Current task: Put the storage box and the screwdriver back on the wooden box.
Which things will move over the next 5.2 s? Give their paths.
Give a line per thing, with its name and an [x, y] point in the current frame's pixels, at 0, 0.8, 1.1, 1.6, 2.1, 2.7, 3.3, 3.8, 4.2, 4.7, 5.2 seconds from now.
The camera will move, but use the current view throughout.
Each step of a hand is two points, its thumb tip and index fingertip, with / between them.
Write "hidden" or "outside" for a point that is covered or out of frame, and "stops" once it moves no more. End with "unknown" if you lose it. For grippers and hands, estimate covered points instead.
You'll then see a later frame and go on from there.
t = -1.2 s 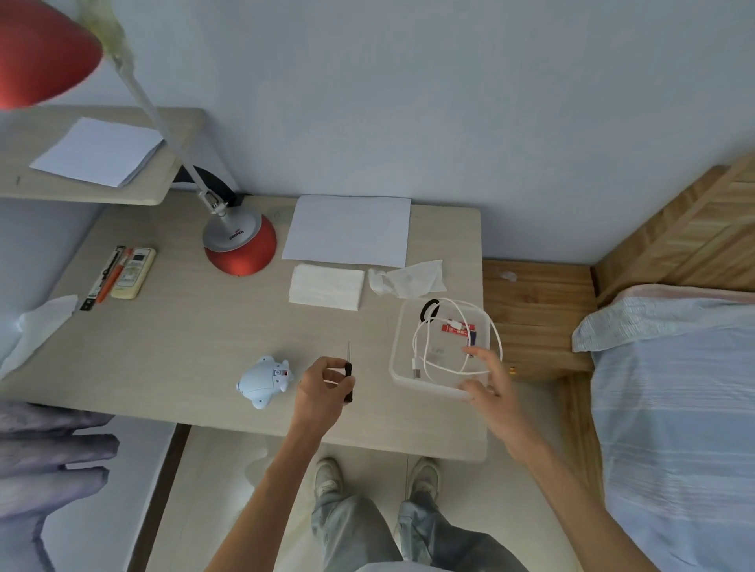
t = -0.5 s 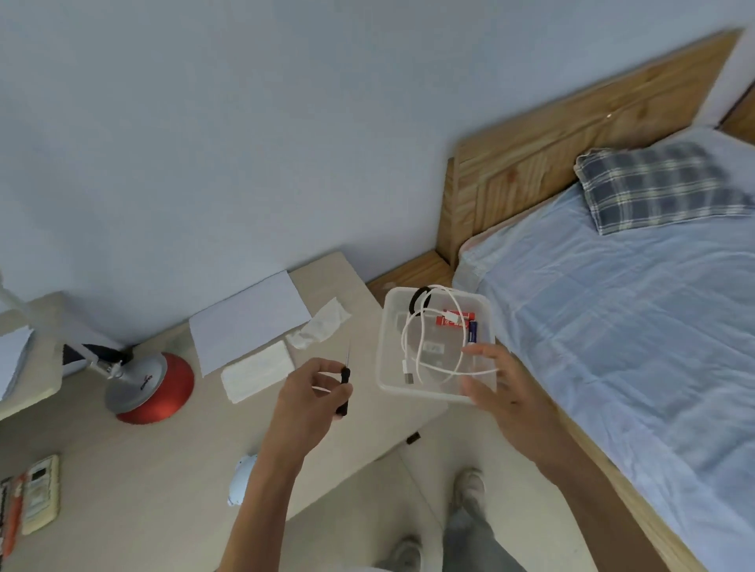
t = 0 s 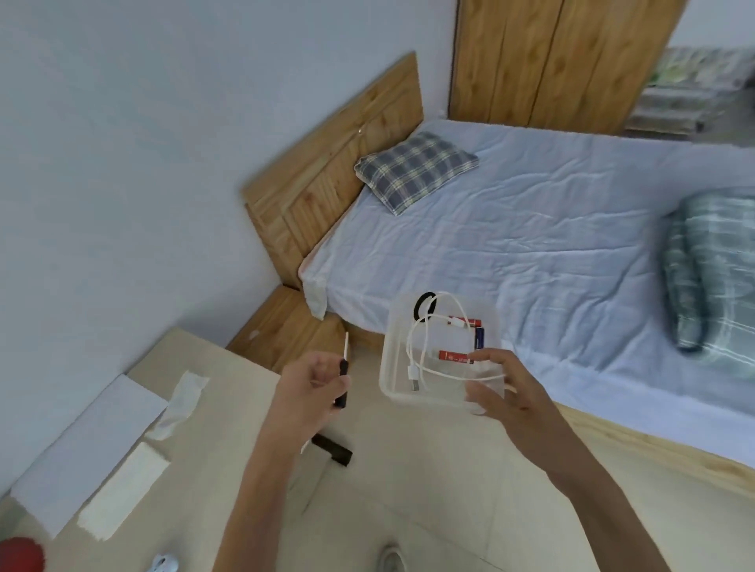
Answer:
clear plastic storage box with cable and batteries: [441, 350] outside outside hidden hidden outside outside outside outside outside outside
small black screwdriver: [343, 375] outside outside outside outside outside outside outside outside outside outside
left hand: [345, 381]/[345, 371] outside outside outside outside outside outside outside outside outside outside
right hand: [468, 381]/[468, 356] outside outside unknown

